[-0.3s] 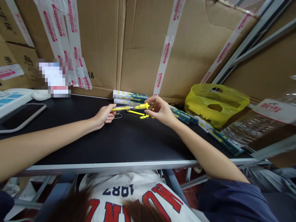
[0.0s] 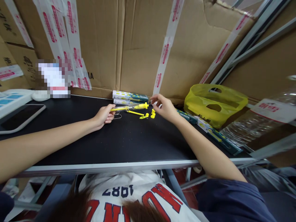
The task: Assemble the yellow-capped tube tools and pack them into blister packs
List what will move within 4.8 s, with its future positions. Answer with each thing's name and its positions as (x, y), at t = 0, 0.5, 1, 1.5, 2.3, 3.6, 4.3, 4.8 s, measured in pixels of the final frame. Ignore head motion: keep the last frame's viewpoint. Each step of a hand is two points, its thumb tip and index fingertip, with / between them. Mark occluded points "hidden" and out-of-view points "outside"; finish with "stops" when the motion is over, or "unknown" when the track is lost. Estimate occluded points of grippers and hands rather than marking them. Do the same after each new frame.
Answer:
small yellow end cap: (147, 115) (147, 115) (151, 101) (148, 104) (147, 106) (148, 108) stops
right hand: (152, 107)/(149, 101) (149, 115)/(145, 114) (151, 103)/(151, 101) (148, 107)/(148, 104) (147, 107)/(148, 107) (148, 107)/(150, 109) (148, 106)/(150, 112) (147, 107)/(149, 114)

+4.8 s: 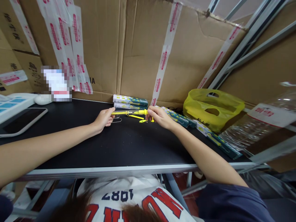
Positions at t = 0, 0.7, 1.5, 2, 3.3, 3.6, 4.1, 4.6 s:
yellow and clear tube tool: (129, 113) (130, 113) (130, 112) (132, 107) (132, 107) (132, 107) (131, 107) (132, 109)
small yellow end cap: (147, 112) (148, 114) (148, 112) (151, 109) stops
left hand: (115, 108)/(112, 115) (115, 108)/(112, 115) (115, 106)/(112, 114) (116, 104)/(118, 106) (119, 109)/(116, 106) (119, 107)/(115, 104) (118, 107)/(112, 103) (118, 105)/(114, 112)
right hand: (147, 111)/(148, 118) (148, 109)/(149, 121) (145, 113)/(145, 111) (147, 111)/(149, 108) (149, 111)/(151, 107) (148, 111)/(150, 108) (146, 112)/(148, 107) (147, 113)/(148, 107)

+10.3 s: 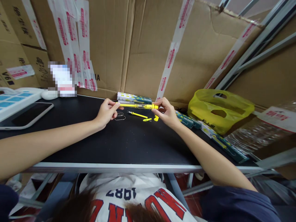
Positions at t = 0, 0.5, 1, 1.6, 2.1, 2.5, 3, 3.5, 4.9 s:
yellow and clear tube tool: (137, 106) (136, 106) (137, 106) (137, 106) (136, 106) (135, 106) (134, 109) (132, 110) (132, 112)
small yellow end cap: (157, 107) (156, 108) (157, 107) (156, 108) (156, 108) (155, 108) (153, 110) (152, 112) (149, 115)
left hand: (120, 103)/(114, 105) (120, 103)/(114, 105) (120, 103)/(114, 105) (120, 103)/(114, 105) (120, 103)/(114, 104) (120, 103)/(116, 102) (123, 106)/(122, 106) (125, 109)/(121, 103) (124, 109)/(121, 108)
right hand: (151, 111)/(154, 107) (151, 112)/(154, 107) (152, 111)/(154, 107) (151, 112)/(154, 108) (151, 113)/(153, 107) (151, 112)/(153, 107) (149, 114)/(151, 109) (147, 115)/(150, 111) (146, 118)/(148, 115)

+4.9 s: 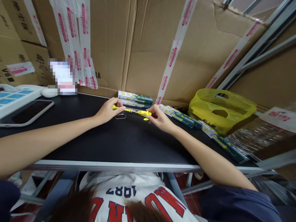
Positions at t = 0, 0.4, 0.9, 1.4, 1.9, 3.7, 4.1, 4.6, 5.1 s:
yellow and clear tube tool: (132, 111) (132, 113) (132, 113) (132, 111) (133, 112) (127, 103) (129, 104) stops
small yellow end cap: (150, 114) (149, 115) (149, 116) (151, 114) (151, 114) (133, 94) (136, 96) (136, 97) (138, 98)
left hand: (125, 108)/(121, 107) (127, 115)/(124, 110) (128, 115)/(129, 114) (127, 112)/(130, 110) (128, 113)/(130, 111) unknown
right hand: (146, 116)/(149, 114) (145, 119)/(148, 114) (146, 120)/(150, 116) (148, 118)/(151, 114) (148, 118)/(151, 112) (135, 95)/(133, 95) (136, 98)/(134, 97) (136, 100)/(137, 98) (137, 98)/(141, 101)

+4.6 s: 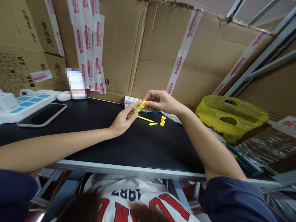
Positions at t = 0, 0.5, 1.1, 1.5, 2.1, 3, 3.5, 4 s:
right hand: (144, 105)/(145, 104) (145, 104)/(149, 107) (146, 107)/(150, 108) (147, 109)/(150, 108) (144, 103)/(146, 104) (144, 100)/(145, 102) (142, 103)/(148, 104) (145, 104)/(152, 107)

